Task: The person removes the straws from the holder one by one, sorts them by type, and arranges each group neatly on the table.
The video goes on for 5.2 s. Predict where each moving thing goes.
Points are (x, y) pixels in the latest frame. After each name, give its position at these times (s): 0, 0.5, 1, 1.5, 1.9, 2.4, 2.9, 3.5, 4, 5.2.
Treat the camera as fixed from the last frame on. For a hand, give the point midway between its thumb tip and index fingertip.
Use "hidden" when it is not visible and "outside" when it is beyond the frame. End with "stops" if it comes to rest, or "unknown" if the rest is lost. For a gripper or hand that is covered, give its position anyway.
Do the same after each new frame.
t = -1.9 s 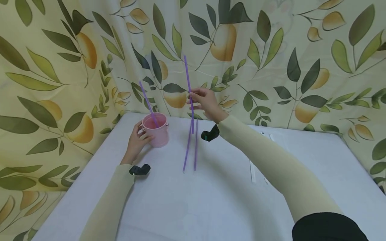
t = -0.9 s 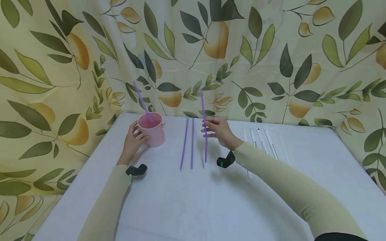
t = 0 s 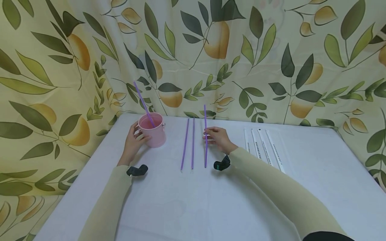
purple plastic straw: (206, 136) (204, 140) (201, 142) (200, 142) (201, 142) (197, 142) stops
purple plastic straw: (145, 107) (145, 107) (145, 107) (145, 107) (145, 107) (145, 107) (145, 107) (145, 107) (145, 107) (131, 118)
right hand: (212, 130) (212, 132) (209, 136) (208, 138) (209, 136) (211, 129) (202, 112) (171, 102) (154, 106) (143, 123)

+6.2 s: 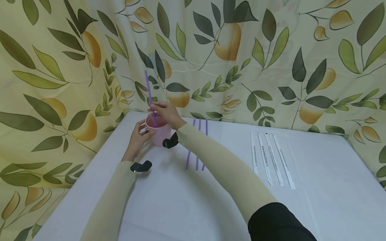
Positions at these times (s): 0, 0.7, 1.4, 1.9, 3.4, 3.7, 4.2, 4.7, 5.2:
purple plastic straw: (151, 99) (166, 85) (184, 92) (200, 107) (218, 138) (218, 140) (216, 141) (213, 144) (213, 146)
right hand: (157, 105) (170, 85) (188, 90) (204, 106) (225, 131) (224, 133) (222, 135) (221, 138) (221, 139)

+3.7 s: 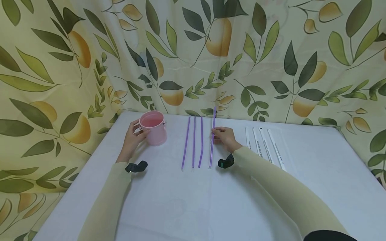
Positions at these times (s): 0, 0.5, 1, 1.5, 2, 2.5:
purple plastic straw: (213, 137) (211, 138) (209, 141) (208, 143) stops

